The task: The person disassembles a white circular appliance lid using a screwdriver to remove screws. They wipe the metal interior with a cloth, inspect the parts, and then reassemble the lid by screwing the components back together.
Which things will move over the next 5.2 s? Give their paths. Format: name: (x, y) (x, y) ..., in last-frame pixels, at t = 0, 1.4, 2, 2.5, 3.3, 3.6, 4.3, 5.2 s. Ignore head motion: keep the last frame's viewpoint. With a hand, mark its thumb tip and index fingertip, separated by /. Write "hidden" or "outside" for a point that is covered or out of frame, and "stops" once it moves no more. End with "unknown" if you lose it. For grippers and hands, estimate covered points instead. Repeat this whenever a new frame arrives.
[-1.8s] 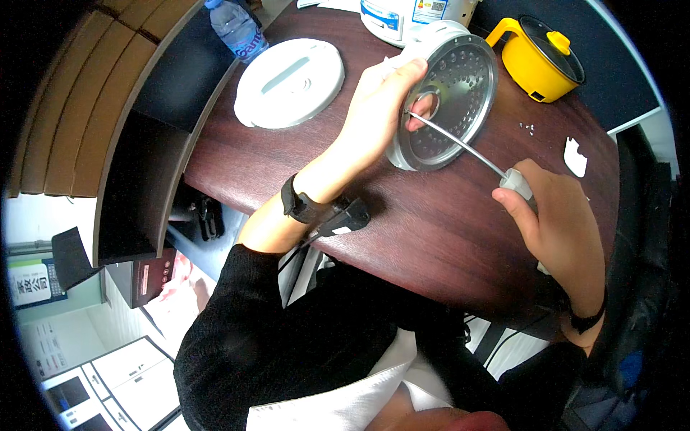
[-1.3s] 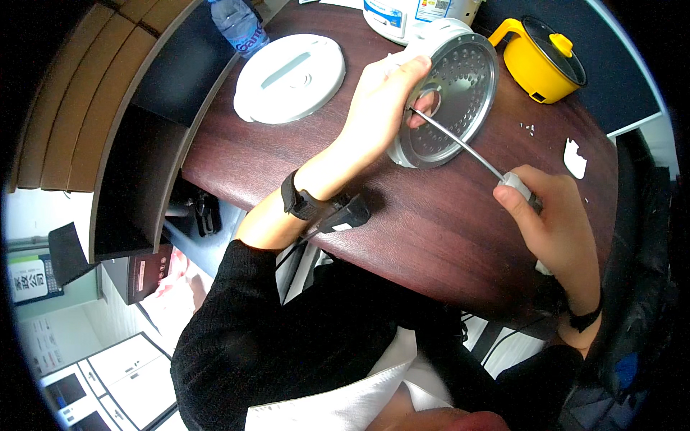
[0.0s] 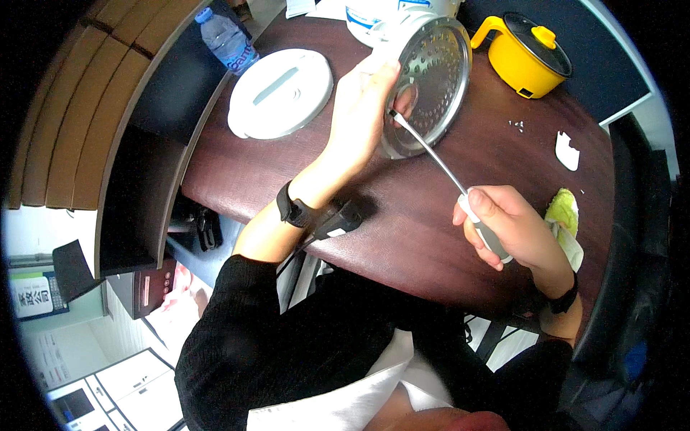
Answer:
round dimpled metal inner lid with white plastic rim: (425, 84) (465, 119) (465, 121) (472, 126) (473, 131) (469, 137) (463, 140) (470, 99)
screwdriver with grey and white handle: (461, 192) (538, 188) stops
left hand: (394, 63)/(409, 86) (424, 90)/(435, 102) (413, 75)/(428, 79) (424, 92)/(429, 86) (433, 93)/(428, 81) (433, 95)/(426, 90) (431, 95)/(426, 94) (403, 76)/(393, 52)
right hand: (470, 191)/(462, 223) (537, 116)/(514, 111) (537, 120)/(522, 118) (536, 118)/(523, 122) (533, 120)/(525, 132) (530, 121)/(521, 134) (520, 120)/(512, 133) (522, 130)/(536, 108)

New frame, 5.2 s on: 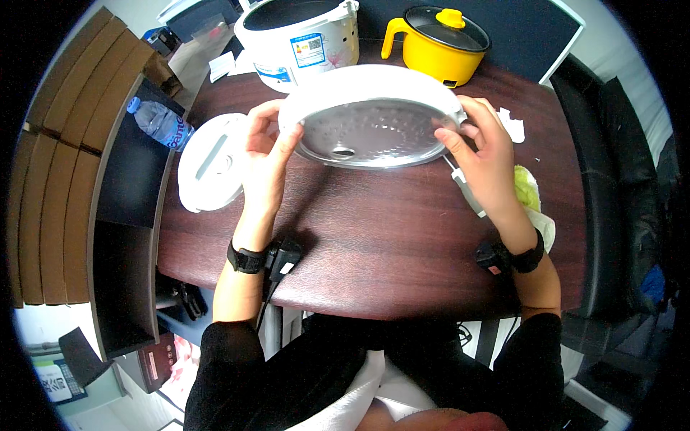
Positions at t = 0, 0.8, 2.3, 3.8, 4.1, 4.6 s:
round dimpled metal inner lid with white plastic rim: (372, 121) (379, 130) (384, 124) (369, 127) (397, 135) (410, 152)
left hand: (301, 124)/(289, 103) (340, 160)/(324, 141) (336, 168)/(325, 141) (374, 242)/(365, 226) (377, 241)/(373, 223) (391, 269)/(395, 245)
right hand: (438, 129)/(447, 101) (440, 156)/(443, 131) (451, 164)/(452, 147) (477, 144)/(478, 152) (480, 145)/(497, 145) (483, 145)/(513, 138)

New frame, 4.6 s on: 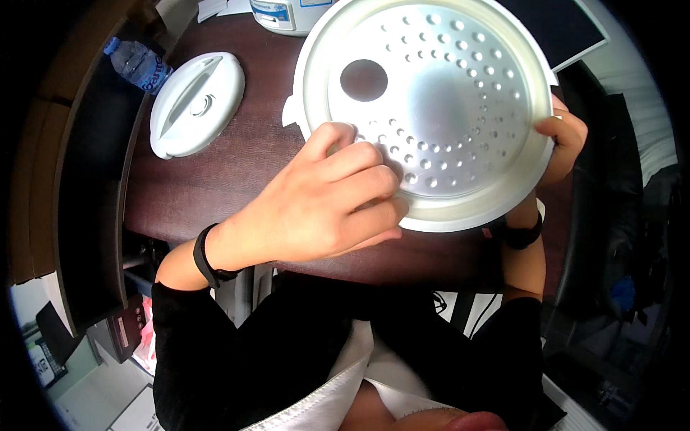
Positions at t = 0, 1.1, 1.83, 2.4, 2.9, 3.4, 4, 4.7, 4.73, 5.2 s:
round dimpled metal inner lid with white plastic rim: (424, 106) (400, 81) (406, 88) (401, 109) (391, 103) (389, 102) (395, 109) (397, 128) (401, 128) (446, 118)
left hand: (387, 231)/(395, 205) (281, 66)/(302, 55) (327, 82)/(350, 79) (337, 111)/(359, 130) (325, 98)/(355, 112) (316, 110)/(340, 107) (323, 96)/(340, 118) (266, 143)/(288, 132) (275, 154)/(293, 137) (409, 213)/(434, 145)
right hand: (500, 115)/(532, 116) (483, 88)/(501, 53) (498, 106)/(503, 82) (486, 122)/(504, 120) (481, 119)/(498, 100) (469, 117)/(482, 105) (454, 138)/(453, 127) (477, 131)/(494, 123) (480, 131)/(496, 124) (476, 143)/(476, 130)

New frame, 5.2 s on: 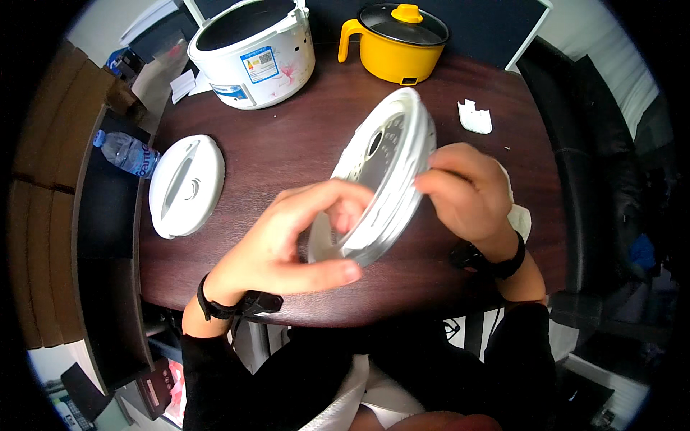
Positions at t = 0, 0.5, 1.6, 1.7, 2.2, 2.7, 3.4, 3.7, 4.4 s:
round dimpled metal inner lid with white plastic rim: (379, 175) (358, 175) (332, 199) (330, 199) (326, 202) (320, 188) (340, 154) (324, 135) (312, 158)
left hand: (358, 271)/(373, 203) (354, 188)/(361, 167) (319, 231)/(335, 208) (317, 229)/(335, 200) (273, 162)/(317, 169) (221, 175)/(263, 168) (265, 141)/(268, 135) (237, 141)/(241, 129) (214, 155)/(223, 137)
right hand: (420, 185)/(413, 176) (394, 207)/(377, 202) (382, 230)/(368, 223) (380, 230)/(366, 226) (374, 244)/(361, 241) (387, 138)/(397, 119) (415, 120)/(418, 116) (411, 143)/(410, 121) (391, 221)/(403, 160)

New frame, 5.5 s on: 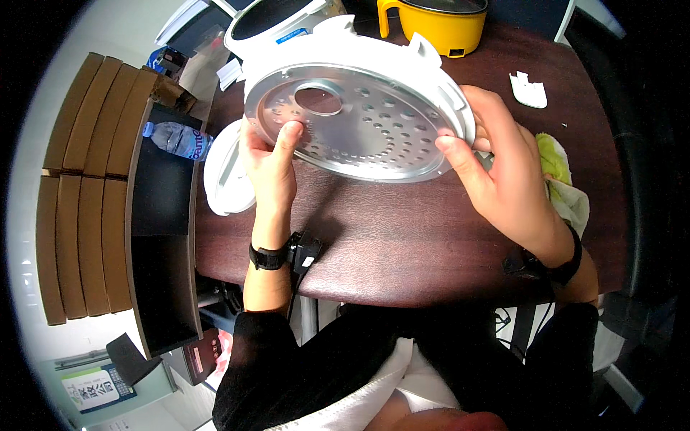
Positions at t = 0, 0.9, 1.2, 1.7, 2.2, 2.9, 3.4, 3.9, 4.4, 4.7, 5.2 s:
round dimpled metal inner lid with white plastic rim: (358, 110) (376, 140) (388, 143) (398, 143) (394, 139) (388, 146) (378, 131) (370, 129) (372, 134) stops
left hand: (293, 122)/(274, 103) (323, 120)/(311, 119) (344, 135)/(321, 107) (408, 186)/(419, 139) (392, 173)/(407, 138) (388, 202)/(418, 145) (381, 197)/(408, 140) (379, 184)/(401, 152) (380, 188)/(402, 148) (381, 189)/(397, 144) (377, 189)/(392, 150)
right hand: (439, 143)/(448, 100) (439, 109)/(430, 112) (446, 96)/(430, 109) (452, 104)/(430, 105) (445, 126)/(420, 124) (440, 122)/(418, 131) (438, 131)/(422, 116) (443, 126)/(425, 110) (448, 119)/(422, 102) (447, 126)/(418, 106) (448, 126)/(417, 110)

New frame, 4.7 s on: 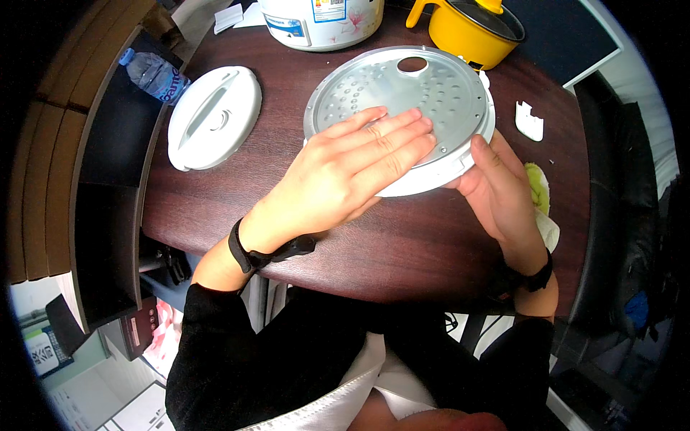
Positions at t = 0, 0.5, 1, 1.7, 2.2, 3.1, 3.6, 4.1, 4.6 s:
round dimpled metal inner lid with white plastic rim: (399, 119) (397, 118) (419, 137) (414, 141) (393, 124) (391, 131) (394, 121) (403, 116) (406, 131)
left hand: (391, 178)/(428, 137) (390, 177)/(420, 141) (383, 171)/(406, 127) (397, 186)/(411, 140) (401, 188)/(423, 158) (396, 212)/(409, 174) (398, 191)/(418, 171) (386, 173)/(422, 143) (406, 185)/(435, 145)
right hand: (479, 136)/(448, 106) (480, 137)/(447, 109) (492, 132)/(447, 119) (489, 133)/(453, 154) (469, 134)/(441, 142) (467, 164)/(444, 147) (474, 153)/(445, 138) (457, 145)/(434, 139) (447, 131)/(427, 137)

